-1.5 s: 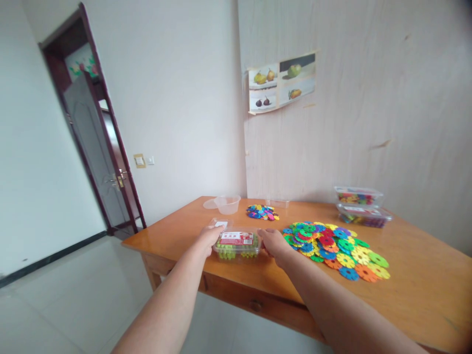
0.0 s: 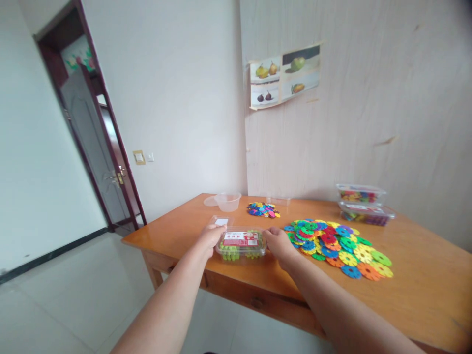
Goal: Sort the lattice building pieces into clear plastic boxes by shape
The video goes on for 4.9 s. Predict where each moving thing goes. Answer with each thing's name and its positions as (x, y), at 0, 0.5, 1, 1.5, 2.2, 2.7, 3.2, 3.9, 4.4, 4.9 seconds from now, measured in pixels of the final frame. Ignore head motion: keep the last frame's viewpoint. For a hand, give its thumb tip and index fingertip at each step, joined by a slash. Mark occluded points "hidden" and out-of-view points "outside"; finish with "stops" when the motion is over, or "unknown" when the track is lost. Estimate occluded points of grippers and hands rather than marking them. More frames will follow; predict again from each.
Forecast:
clear labeled box of green pieces: (241, 244) (241, 244) (243, 243) (245, 243) (247, 242) (248, 238) (271, 230) (308, 218) (345, 201) (382, 192)
left hand: (230, 226)/(226, 230) (230, 226)/(226, 232) (223, 224)/(223, 230) (233, 254)/(227, 230) (237, 256)/(233, 232) (239, 252)/(233, 231) (259, 244)/(250, 223) (293, 234)/(275, 206) (273, 221)/(259, 205) (273, 224)/(264, 211)
right hand: (263, 233)/(263, 238) (263, 234)/(262, 238) (264, 230)/(266, 236) (267, 232)/(271, 240) (267, 231)/(270, 240) (265, 240)/(267, 244) (294, 233)/(290, 229) (334, 222)/(334, 224) (376, 208)/(375, 210) (411, 195)/(412, 198)

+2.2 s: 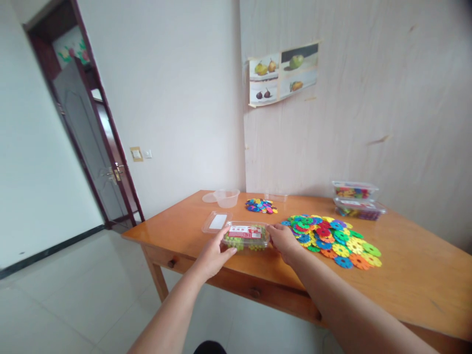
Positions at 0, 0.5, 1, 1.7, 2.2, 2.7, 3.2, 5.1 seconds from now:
clear labeled box of green pieces: (246, 236) (246, 233) (267, 225) (301, 213) (336, 197) (371, 189) (369, 190) (359, 194)
left hand: (236, 249)/(232, 226) (238, 246)/(232, 225) (257, 237)/(249, 217) (290, 227)/(273, 201) (271, 216)/(257, 201) (271, 219)/(263, 207) (269, 219)/(261, 209) (266, 219)/(259, 212)
right hand: (265, 225)/(268, 234) (263, 234)/(265, 238) (291, 226)/(287, 223) (328, 216)/(328, 219) (368, 203)/(367, 205) (401, 191)/(402, 194) (397, 187)/(398, 192) (380, 191)/(383, 199)

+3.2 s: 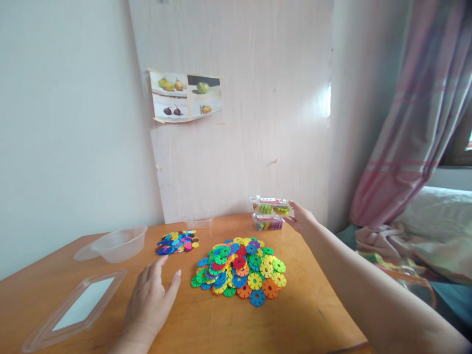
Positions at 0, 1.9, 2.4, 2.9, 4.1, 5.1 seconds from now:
left hand: (178, 272)/(168, 257) (175, 273)/(165, 262) (173, 274)/(166, 263) (173, 276)/(172, 270) (162, 280)/(166, 276) (83, 334)/(81, 337)

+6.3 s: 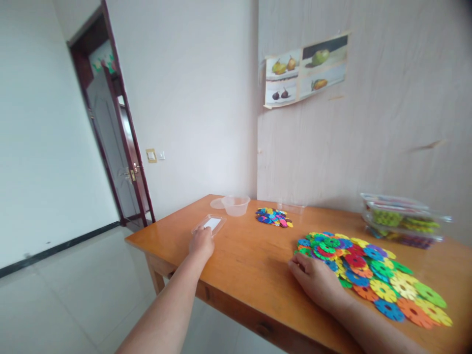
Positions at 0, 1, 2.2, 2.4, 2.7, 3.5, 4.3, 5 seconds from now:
empty clear rectangular box: (291, 210) (291, 210) (291, 210) (291, 210) (292, 207) (292, 206) (241, 225) (245, 230)
left hand: (209, 237)/(211, 236) (215, 232)/(214, 233) (216, 233)/(213, 233) (216, 233)/(213, 233) (216, 234)/(213, 233) (217, 233)/(214, 234) (218, 234)/(215, 232) (178, 284)/(176, 274)
right hand: (292, 262)/(295, 273) (291, 261)/(296, 272) (289, 255)/(287, 255) (297, 217)/(297, 219) (306, 208)/(304, 201) (303, 201)/(303, 203) (242, 228)/(244, 229) outside

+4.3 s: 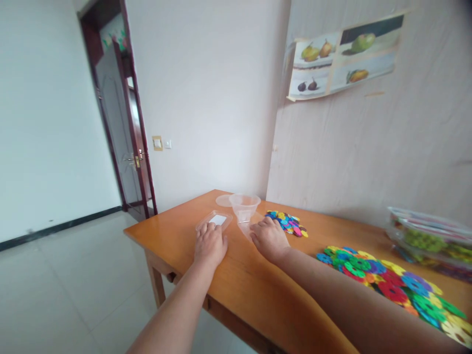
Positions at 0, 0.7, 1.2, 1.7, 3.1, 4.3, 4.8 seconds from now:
left hand: (224, 237)/(221, 234) (178, 294)/(176, 281) outside outside outside outside outside
right hand: (253, 234)/(254, 234) outside outside outside outside outside outside

